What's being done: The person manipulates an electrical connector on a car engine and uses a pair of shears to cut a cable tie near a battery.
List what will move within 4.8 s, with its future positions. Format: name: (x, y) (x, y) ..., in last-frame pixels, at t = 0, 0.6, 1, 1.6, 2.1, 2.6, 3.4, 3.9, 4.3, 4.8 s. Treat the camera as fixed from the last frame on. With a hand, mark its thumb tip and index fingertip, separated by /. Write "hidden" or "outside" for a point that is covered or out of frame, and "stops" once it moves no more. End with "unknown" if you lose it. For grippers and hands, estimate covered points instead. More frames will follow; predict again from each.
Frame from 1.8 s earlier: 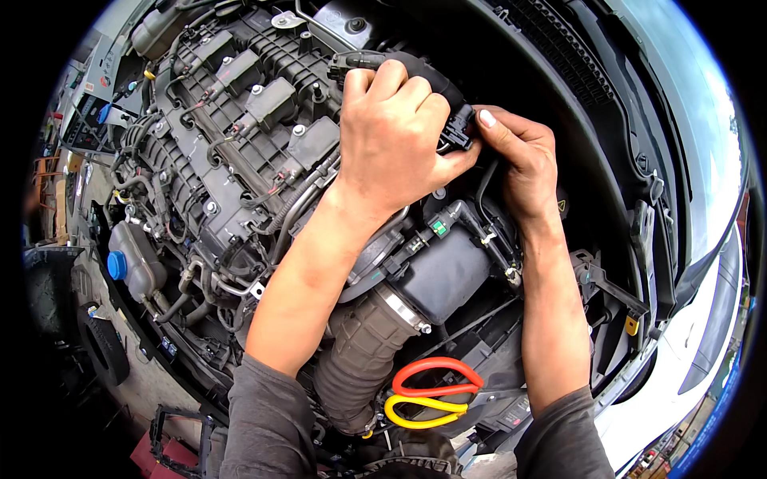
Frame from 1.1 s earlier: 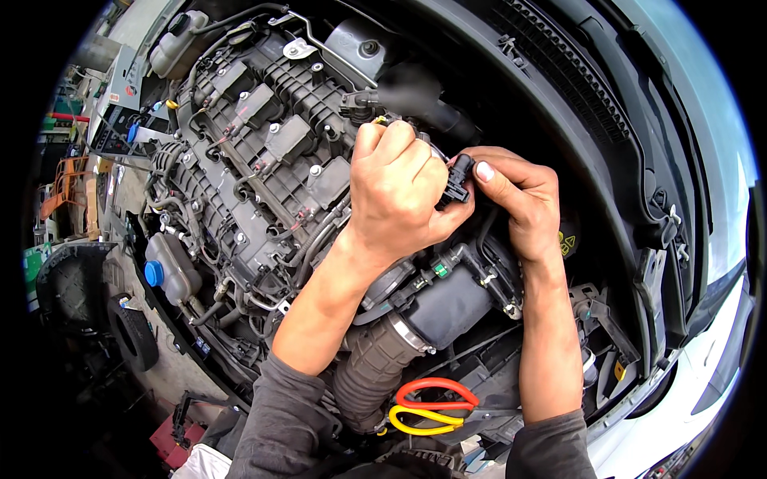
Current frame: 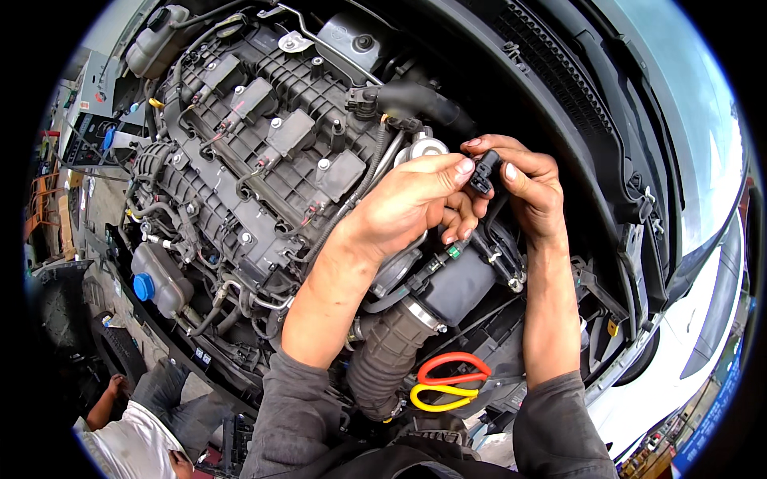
black plastic elbow connector: (483, 172) (475, 163) (472, 161) (470, 169) (476, 185) (483, 176) (476, 173) (474, 173) (475, 167) (481, 171)
shears with red and yellow handles: (477, 384) (477, 381) (498, 425) (512, 403) (516, 325) (451, 340) (461, 325) (461, 322) (459, 319) (464, 316)
left hand: (462, 158)/(486, 190) (457, 150)/(484, 180) (456, 146)/(484, 178) (454, 155)/(480, 179) (464, 176)/(487, 194) (462, 166)/(493, 192) (440, 139)/(482, 177) (443, 139)/(483, 177) (443, 142)/(481, 176) (463, 151)/(494, 190)
right hand: (502, 169)/(478, 155) (429, 401)/(455, 369) (467, 457)/(466, 453) (459, 468)/(507, 380) (476, 362)/(526, 312) (436, 369)/(428, 324) (499, 343)/(427, 331) (499, 337)/(425, 328) (492, 333)/(427, 323) (490, 330)/(437, 318)

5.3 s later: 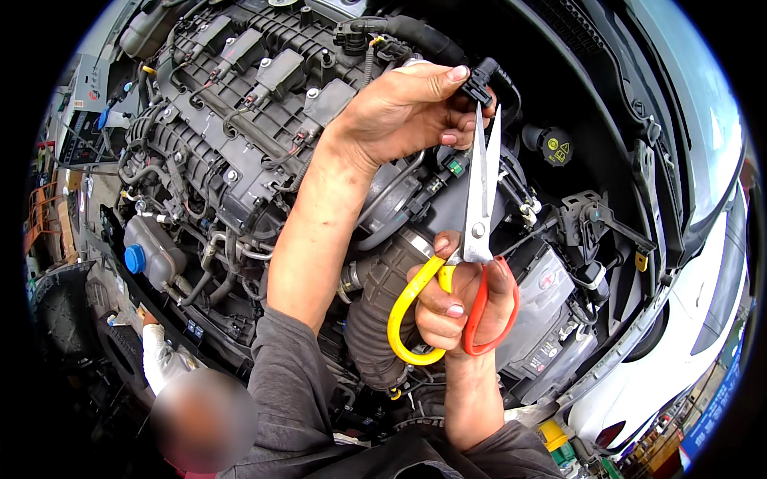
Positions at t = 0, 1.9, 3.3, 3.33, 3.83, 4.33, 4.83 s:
black plastic elbow connector: (479, 83) hidden (462, 88) (462, 88) (467, 79) (464, 71) (449, 63)
shears with red and yellow handles: (476, 249) (447, 301) (626, 37) (623, 36) (639, 16) outside hidden
left hand: (452, 63)/(495, 94) (440, 36)/(469, 57) (439, 71)/(477, 96) (440, 70)/(477, 96) (439, 66)/(482, 90) (458, 99)/(476, 73) (465, 79)/(447, 66)
right hand: (502, 261)/(438, 243) (534, 256)/(439, 251) (675, 39)/(584, 11) (665, 37)/(584, 13) unknown

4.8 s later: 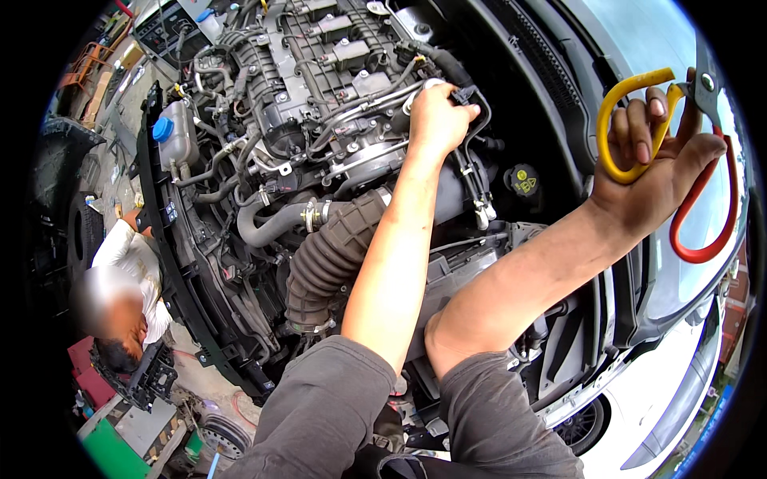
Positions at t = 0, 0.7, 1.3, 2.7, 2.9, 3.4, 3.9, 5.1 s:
black plastic elbow connector: (464, 96) (473, 98) (475, 99) (485, 100) (483, 101) (488, 104) stops
shears with red and yellow handles: (695, 108) (613, 141) (562, 125) (573, 88) (573, 85) (570, 130) (572, 138) (581, 113)
left hand: (471, 109)/(462, 98) (480, 116)/(466, 90) (483, 116)/(467, 92) (490, 117)/(481, 88) (491, 118)/(482, 87) (485, 113)/(482, 88) (488, 115)/(486, 89) (489, 122)/(482, 95)
right hand: (722, 158)/(672, 74) (627, 157)/(617, 156) (566, 153)/(561, 133) (582, 115)/(565, 109) (582, 118)/(563, 105) (548, 134)/(547, 106) (552, 140)/(551, 122) (583, 102)/(564, 114)

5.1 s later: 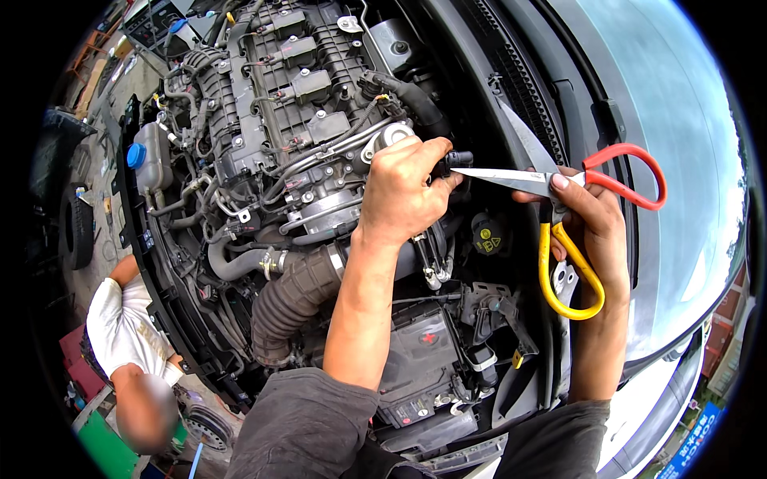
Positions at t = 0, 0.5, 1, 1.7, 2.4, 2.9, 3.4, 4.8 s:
black plastic elbow connector: (454, 162) (443, 153) (436, 148) (454, 158) (470, 190) (473, 190) (471, 188) (468, 179)
shears with red and yellow handles: (560, 189) (560, 344) (481, 413) (444, 367) (446, 382) (445, 386) (445, 388) (451, 384)
left hand: (455, 178)/(448, 148) (428, 169)/(438, 140) (422, 151)/(428, 140) (448, 177)/(444, 144) (454, 201)/(452, 170) (455, 202)/(456, 172) (447, 201)/(453, 168) (459, 199)/(451, 165)
right hand: (564, 178)/(540, 185) (553, 343)/(535, 314) (449, 413)/(466, 386) (411, 376)/(422, 370) (416, 395)/(419, 390) (417, 402)/(410, 390) (412, 404)/(409, 392) (419, 392)/(426, 378)

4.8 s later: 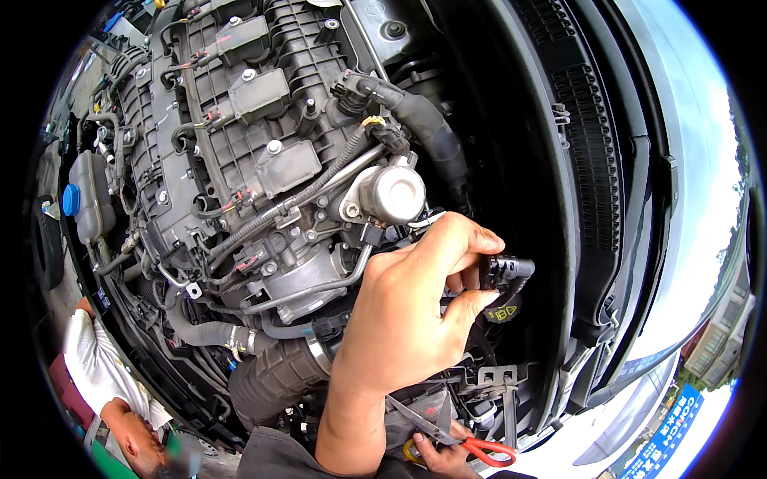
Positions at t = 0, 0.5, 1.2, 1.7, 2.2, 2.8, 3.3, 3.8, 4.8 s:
black plastic elbow connector: (505, 271) (499, 250) (483, 231) (471, 218) (476, 219) (477, 224) (488, 217) (493, 217) (478, 205)
shears with red and yellow handles: (453, 441) (453, 439) (447, 432) (442, 427) stops
left hand: (486, 292)/(484, 252) (471, 266)/(480, 230) (457, 250)/(463, 217) (431, 227)/(457, 206) (438, 168)/(467, 187) (459, 168)/(513, 208) (505, 306)/(513, 190) (505, 303)/(514, 206) (475, 270)/(473, 197)
right hand: (418, 437)/(424, 424) (421, 432)/(427, 423) (416, 426)/(421, 419) (417, 468)/(438, 432) (487, 237)/(498, 205) (476, 229)/(482, 197) (479, 231)/(497, 196) (479, 234)/(498, 204) (474, 220)/(493, 190)

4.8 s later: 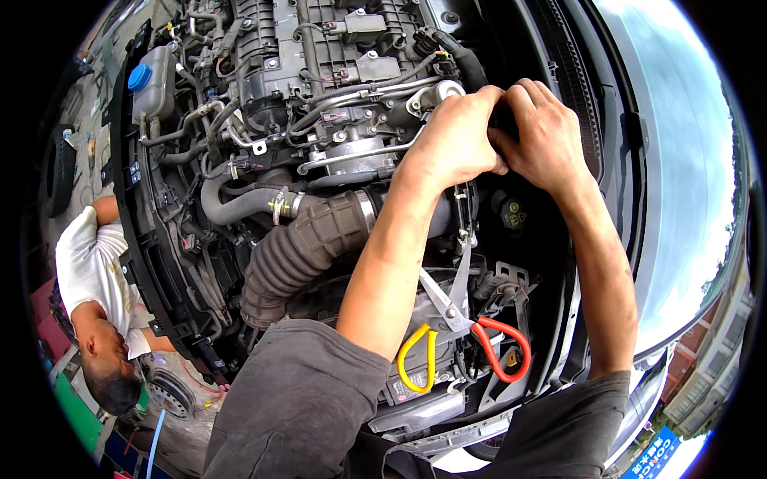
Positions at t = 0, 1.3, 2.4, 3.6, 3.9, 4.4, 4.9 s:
black plastic elbow connector: (501, 116) (499, 121) (514, 132) (533, 173) stops
shears with red and yellow handles: (457, 321) (458, 321) (675, 330) (660, 171) (653, 162) (629, 137) (623, 150)
left hand: (497, 166)/(497, 113) (481, 131)/(501, 111) (502, 146)/(510, 123) (537, 189)/(529, 159) (539, 189)/(532, 158) (531, 187)/(536, 151) (519, 181)/(541, 157)
right hand: (498, 128)/(511, 103) (488, 375)/(511, 348) (652, 338)/(679, 335) (622, 168)/(640, 148) (619, 160)/(636, 136) (610, 136)/(625, 117) (603, 144)/(625, 120)

